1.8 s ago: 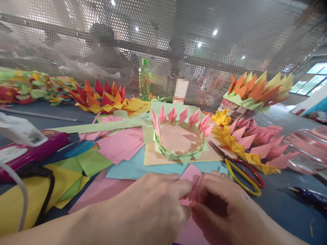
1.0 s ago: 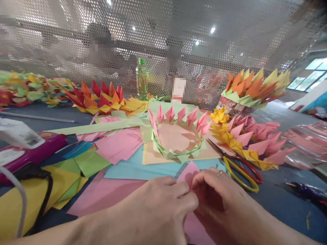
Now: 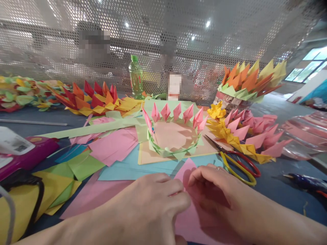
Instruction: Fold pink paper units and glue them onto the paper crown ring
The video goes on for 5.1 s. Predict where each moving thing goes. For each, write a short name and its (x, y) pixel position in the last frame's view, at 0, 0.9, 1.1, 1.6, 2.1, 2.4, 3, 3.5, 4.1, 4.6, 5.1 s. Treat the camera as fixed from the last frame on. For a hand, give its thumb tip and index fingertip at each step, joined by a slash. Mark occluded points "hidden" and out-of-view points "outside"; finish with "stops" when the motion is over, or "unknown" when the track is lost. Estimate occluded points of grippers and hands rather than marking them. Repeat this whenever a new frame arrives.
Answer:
small folded pink paper: (185, 177) (187, 189) (190, 184) (190, 181) (194, 181) (193, 183) (198, 191) (195, 189) (194, 183) (198, 185) (193, 180)
left hand: (182, 230)/(178, 224) (161, 191)/(189, 197) (177, 196)/(196, 198) (193, 204)/(195, 191) (205, 215)/(192, 198) (209, 220)/(183, 204) (216, 209)/(202, 195) (196, 204)/(195, 200) (208, 220)/(186, 216) outside/(194, 225) (194, 218)/(190, 220)
right hand: (203, 200)/(193, 194) (198, 209)/(195, 194) (194, 191)/(192, 195) (192, 187)/(193, 197) (192, 197)/(205, 212) (188, 202)/(195, 212) (202, 190)/(200, 207) (195, 193)/(198, 201) (194, 204)/(200, 214) (197, 212)/(198, 216) (194, 204)/(199, 217)

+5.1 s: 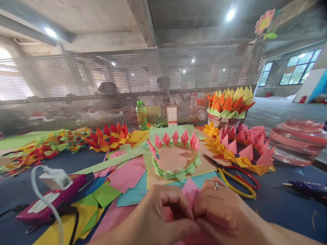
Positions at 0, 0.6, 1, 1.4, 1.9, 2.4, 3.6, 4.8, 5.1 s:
small folded pink paper: (191, 195) (186, 205) (189, 209) (189, 214) (190, 211) (191, 211) (190, 210) (188, 206) (189, 209)
left hand: (194, 229)/(190, 230) (168, 195)/(185, 198) (181, 221)/(179, 234) (185, 239)/(186, 241) (187, 221)/(183, 228) (183, 221)/(183, 224) (188, 219)/(182, 219) (185, 225)/(184, 242) (177, 225)/(184, 219)
right hand: (193, 217)/(199, 229) (200, 209)/(195, 220) (205, 205)/(196, 211) (204, 241)/outside (206, 237)/outside (207, 234)/outside (195, 235)/outside (195, 239)/(197, 237) (199, 240)/outside

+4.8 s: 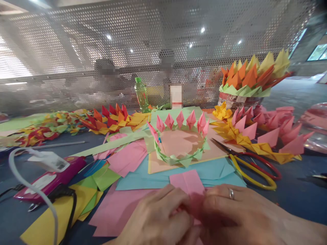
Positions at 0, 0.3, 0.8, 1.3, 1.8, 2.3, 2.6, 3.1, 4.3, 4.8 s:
left hand: (190, 216)/(189, 232) (180, 212)/(188, 207) (182, 211)/(183, 211) (185, 209)/(183, 213) (185, 208)/(183, 213) (186, 206)/(184, 213) (187, 207)/(185, 213) (182, 206)/(183, 212) (177, 210)/(187, 206) (172, 201)/(185, 205)
right hand: (200, 229)/(202, 225) (206, 233)/(206, 242) (214, 239)/outside (219, 244)/(197, 242) outside/(198, 241) outside/(198, 241) (222, 237)/(197, 232) (202, 216)/(200, 231) (198, 214)/(205, 229) (197, 213)/(206, 232)

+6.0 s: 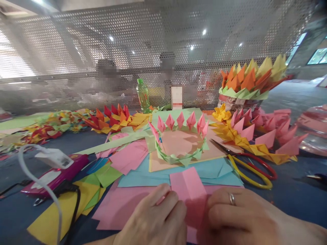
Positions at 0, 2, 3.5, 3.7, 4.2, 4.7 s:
small folded pink paper: (192, 195) (197, 192) (198, 193) (194, 188) (197, 186) (199, 187)
left hand: (180, 217)/(175, 234) (191, 207)/(194, 209) (188, 206)/(192, 220) (184, 198)/(191, 209) (193, 195)/(196, 206) (187, 191)/(190, 199)
right hand: (207, 235)/(211, 243) (206, 197)/(205, 203) unknown

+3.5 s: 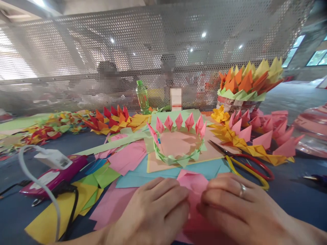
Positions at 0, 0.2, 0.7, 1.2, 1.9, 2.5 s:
small folded pink paper: (194, 193) (192, 189) (194, 187) stops
left hand: (183, 207)/(188, 220) (180, 199)/(188, 210) (190, 196)/(193, 207) (184, 192)/(186, 200) (184, 189)/(186, 198) (186, 189)/(189, 195)

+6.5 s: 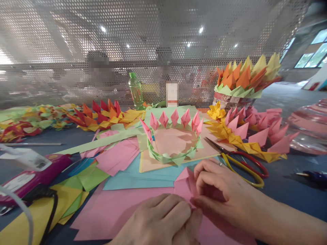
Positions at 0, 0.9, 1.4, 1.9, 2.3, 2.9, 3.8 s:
small folded pink paper: (187, 189) (187, 187) (188, 188) (193, 189) (191, 192) (189, 200) (194, 212)
left hand: (200, 230)/(194, 220) (203, 234)/(193, 224) (201, 240)/(193, 227) (197, 231)/(196, 234) (175, 182)/(189, 172) (177, 185)/(195, 179) (175, 179)/(188, 179)
right hand: (193, 197)/(203, 201) (193, 200)/(202, 195) (209, 189)/(200, 188) (206, 180)/(198, 175) (203, 185)/(206, 188) (202, 193)/(193, 182) (200, 193)/(193, 177)

